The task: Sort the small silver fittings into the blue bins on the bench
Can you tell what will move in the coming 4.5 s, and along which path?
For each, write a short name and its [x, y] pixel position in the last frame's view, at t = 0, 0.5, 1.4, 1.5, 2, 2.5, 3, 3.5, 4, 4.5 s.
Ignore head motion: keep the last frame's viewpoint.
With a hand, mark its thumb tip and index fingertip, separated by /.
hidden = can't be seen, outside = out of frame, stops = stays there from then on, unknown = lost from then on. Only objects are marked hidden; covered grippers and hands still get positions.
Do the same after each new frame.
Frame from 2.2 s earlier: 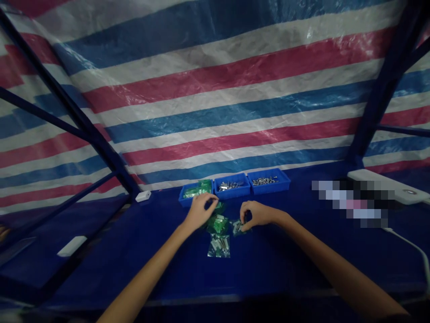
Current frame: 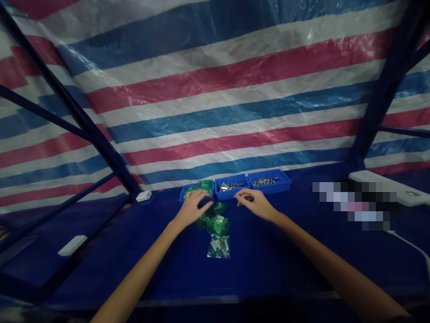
small green bag of fittings: [220, 208] [223, 212] [233, 201] [232, 201] [189, 185] [191, 187] [190, 188] [192, 188] [195, 188] hidden
left hand: [211, 204]/[211, 198] [226, 211]/[223, 208] [233, 203]/[231, 202] [232, 204]/[231, 202] [183, 185]/[184, 185] [188, 185]/[189, 186] [186, 182]/[189, 182] [188, 185]/[192, 186] [192, 186]/[195, 187] [197, 188]/[195, 186]
right hand: [237, 197]/[235, 199] [237, 208]/[233, 207] [236, 200]/[234, 200] [237, 201]/[234, 199] [235, 201]/[233, 200] [235, 202]/[234, 203] [235, 203]/[234, 204] [235, 202]/[234, 203] [234, 204]/[234, 204] [233, 207]/[233, 208]

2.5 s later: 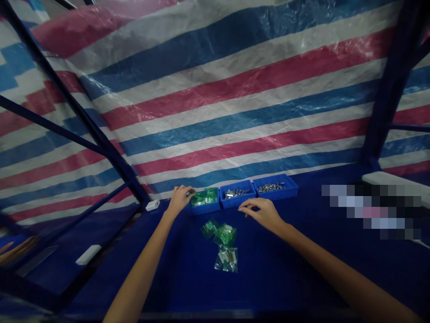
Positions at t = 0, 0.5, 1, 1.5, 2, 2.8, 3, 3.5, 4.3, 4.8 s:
small green bag of fittings: [226, 234] [226, 234] [226, 234] [226, 234] [226, 234] [226, 234] [224, 234] [234, 227] [201, 195] [202, 196]
left hand: [194, 193]/[196, 193] [192, 190]/[195, 190] [194, 193]/[198, 193] [199, 193]/[201, 195] [203, 196]/[202, 194] [205, 211]/[200, 190] [208, 206]/[198, 183] [237, 232]/[236, 222] [199, 192]/[198, 190] [198, 193]/[200, 191]
right hand: [240, 209]/[240, 210] [240, 210]/[240, 211] [240, 209]/[240, 210] [239, 211]/[239, 212] [239, 214]/[239, 216] [232, 241]/[222, 232] [232, 238]/[230, 233] [238, 234]/[233, 215] [236, 220]/[233, 211] [235, 221]/[232, 214]

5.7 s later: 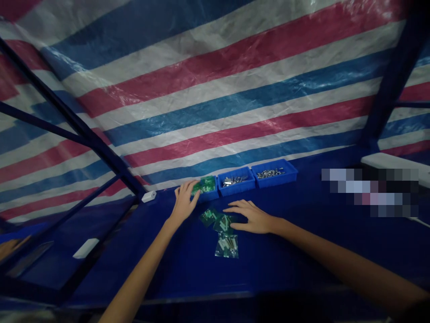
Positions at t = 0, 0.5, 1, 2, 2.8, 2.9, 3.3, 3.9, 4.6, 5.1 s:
small green bag of fittings: [224, 223] [237, 215] [242, 195] [197, 188] [193, 189] [194, 188] [196, 187] hidden hidden hidden
small green bag of fittings: [227, 245] [231, 244] [232, 227] [232, 227] [232, 227] [232, 227] [232, 227] [232, 216] [222, 196] [205, 185]
left hand: [200, 192]/[201, 184] [237, 251]/[237, 234] [233, 206]/[226, 193] [200, 189]/[201, 187] [194, 193]/[195, 194] [193, 189]/[194, 188] [193, 182]/[197, 183] [207, 193]/[209, 189] [219, 196]/[219, 196] [209, 188]/[210, 188]
right hand: [232, 228]/[224, 213] [236, 220]/[236, 210] [238, 203]/[238, 191] [236, 201]/[233, 196] [232, 225]/[227, 214] [231, 229]/[226, 216] [231, 227]/[226, 214] [233, 223]/[232, 214] [235, 203]/[233, 195] [237, 198]/[235, 194]

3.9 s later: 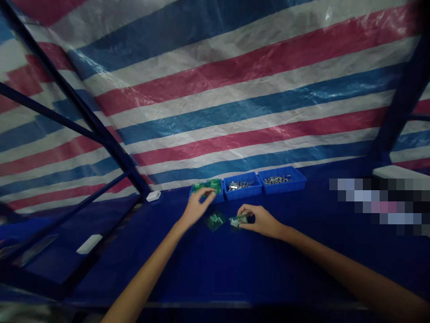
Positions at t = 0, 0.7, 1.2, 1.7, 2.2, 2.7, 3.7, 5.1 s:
small green bag of fittings: [239, 220] [230, 199] [211, 187] hidden hidden hidden hidden hidden
small green bag of fittings: [215, 221] [215, 221] [215, 221] [216, 220] [232, 221] [209, 198] [200, 190] hidden
left hand: [214, 195]/[216, 192] [227, 199]/[226, 199] [215, 191]/[216, 191] [219, 214]/[214, 208] [235, 216]/[231, 214] [214, 203]/[217, 199] [201, 194]/[204, 194] [247, 225]/[248, 222]
right hand: [240, 227]/[239, 218] [243, 207]/[241, 199] [245, 202]/[243, 198] [245, 203]/[242, 201] [238, 225]/[234, 218] [240, 218]/[235, 209] [240, 216]/[236, 208] [273, 212]/[266, 209]

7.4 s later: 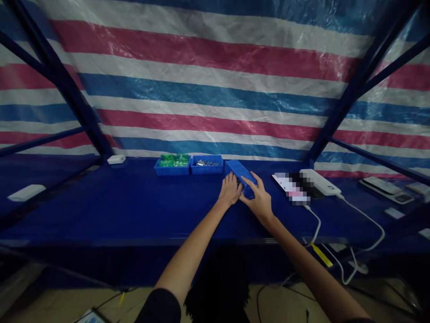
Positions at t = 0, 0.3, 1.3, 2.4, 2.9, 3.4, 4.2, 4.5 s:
blue plastic bin: [241, 176] [237, 175] [240, 163] stops
left hand: [241, 183]/[237, 173] [240, 186]/[237, 177] [237, 180]/[231, 173] [233, 174]/[230, 171] [232, 173]/[230, 171] [230, 175]/[225, 172] [236, 178]/[233, 173] [238, 177]/[237, 173]
right hand: [243, 192]/[242, 178] [239, 194]/[237, 179] [256, 157]/[258, 154] [318, 175]/[320, 167] [319, 181]/[314, 172] [279, 172]/[273, 165] [241, 168]/[233, 164] [242, 167]/[234, 164]

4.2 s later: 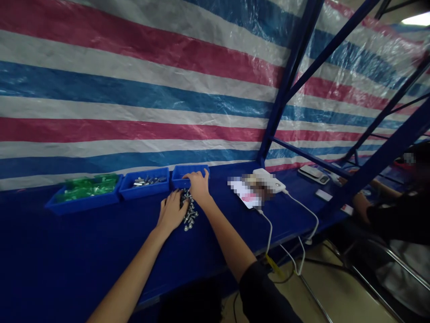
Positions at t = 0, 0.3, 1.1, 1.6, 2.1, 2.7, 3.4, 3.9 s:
blue plastic bin: [145, 183] [145, 183] [144, 196] [129, 221] [127, 226] [137, 228] [157, 205] [156, 207]
left hand: [186, 198]/[184, 191] [188, 197]/[188, 190] [167, 205]/[161, 202] [153, 231]/[156, 229] [151, 230]/[154, 233] [157, 240]/[157, 241] [159, 212]/[155, 196] unknown
right hand: [192, 184]/[183, 180] [194, 182]/[184, 179] [193, 181]/[189, 176] [172, 214]/[172, 201] [170, 229]/[166, 223] [152, 227]/[166, 214] [151, 242]/[161, 209] [151, 240]/[154, 210]

